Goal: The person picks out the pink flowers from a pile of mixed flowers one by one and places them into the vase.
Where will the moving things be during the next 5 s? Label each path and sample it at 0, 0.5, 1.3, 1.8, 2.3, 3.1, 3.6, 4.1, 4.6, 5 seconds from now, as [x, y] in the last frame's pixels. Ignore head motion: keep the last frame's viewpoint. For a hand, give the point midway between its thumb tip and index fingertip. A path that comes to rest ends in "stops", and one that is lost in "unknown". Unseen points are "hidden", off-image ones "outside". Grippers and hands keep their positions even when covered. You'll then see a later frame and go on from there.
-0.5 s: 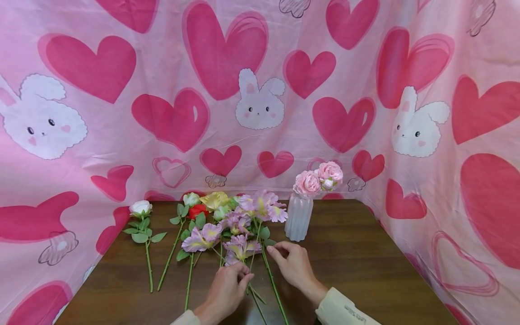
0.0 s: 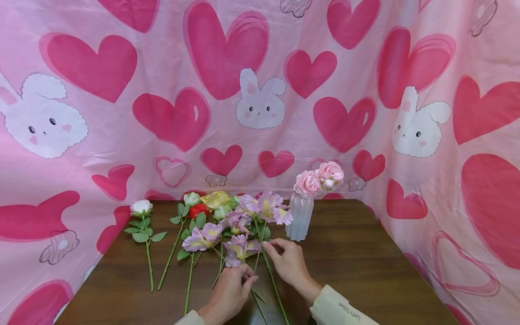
pink-purple iris flower: [270, 211] [275, 211] [269, 205] [269, 196] [280, 185] [298, 173] [303, 173] [316, 170] [309, 178] [301, 182]
right hand: [264, 247] [263, 246] [262, 242] [266, 221] [280, 201] [303, 183] [307, 189] [310, 190] [309, 192] [311, 199]

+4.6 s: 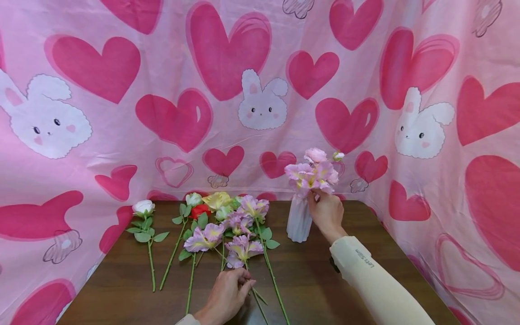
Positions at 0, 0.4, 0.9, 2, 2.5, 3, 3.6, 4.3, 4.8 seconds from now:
pink-purple iris flower: [311, 179] [302, 183] stops
left hand: [255, 287] [255, 287] [254, 286] [246, 284] [239, 282] [230, 278] [224, 272] [229, 270] [225, 275]
right hand: [311, 193] [313, 200] [308, 206] [293, 229] [284, 245] [280, 259] [280, 265] stops

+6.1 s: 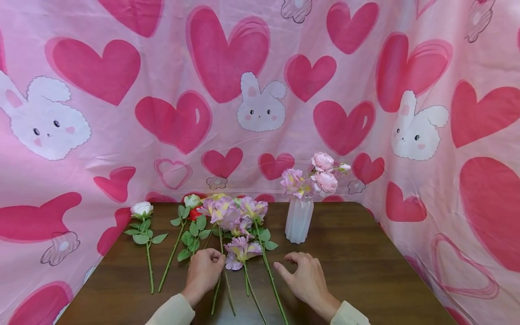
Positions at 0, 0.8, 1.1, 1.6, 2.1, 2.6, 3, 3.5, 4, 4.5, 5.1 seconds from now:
pink-purple iris flower: [221, 215] [234, 213] [239, 214] [251, 213] [263, 212] [277, 214] [286, 218] [293, 223] [297, 225] [298, 227] [299, 229]
left hand: [222, 262] [233, 262] [237, 263] [243, 265] [248, 265] [255, 266] [259, 267] [263, 267] [266, 267] stops
right hand: [279, 266] [279, 266] [278, 266] [276, 264] [275, 263] [272, 261] [272, 255] [271, 251] [273, 249] [275, 250] [277, 252]

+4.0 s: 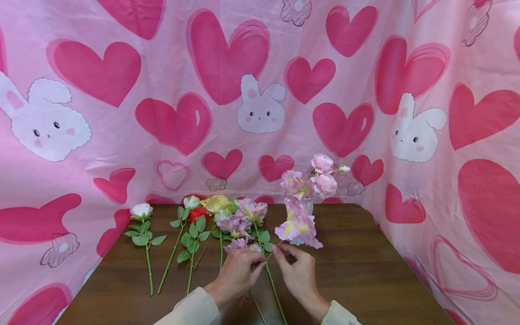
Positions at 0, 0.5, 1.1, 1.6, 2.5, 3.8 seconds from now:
pink-purple iris flower: [297, 227] [298, 228] [299, 231] [313, 225] [333, 200] hidden
left hand: [266, 269] [267, 268] [268, 268] [259, 267] [243, 266] [238, 267]
right hand: [273, 250] [275, 251] [277, 253] [289, 242] [315, 220] unknown

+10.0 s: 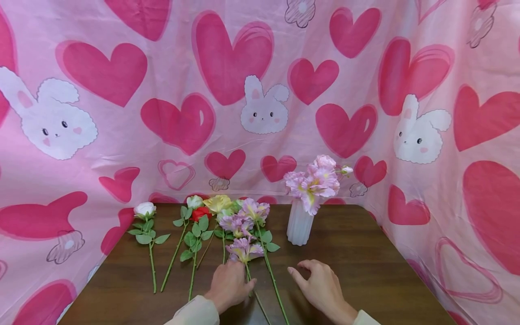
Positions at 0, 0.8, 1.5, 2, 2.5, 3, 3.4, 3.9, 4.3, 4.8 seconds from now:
pink-purple iris flower: [245, 252] [245, 252] [245, 247] [244, 230] [247, 223] [255, 221] [263, 222] [270, 224] [278, 227] [286, 230]
left hand: [248, 286] [252, 291] [244, 286] [242, 276] [245, 269] [251, 266] [254, 265] [257, 266] [262, 267] [268, 271]

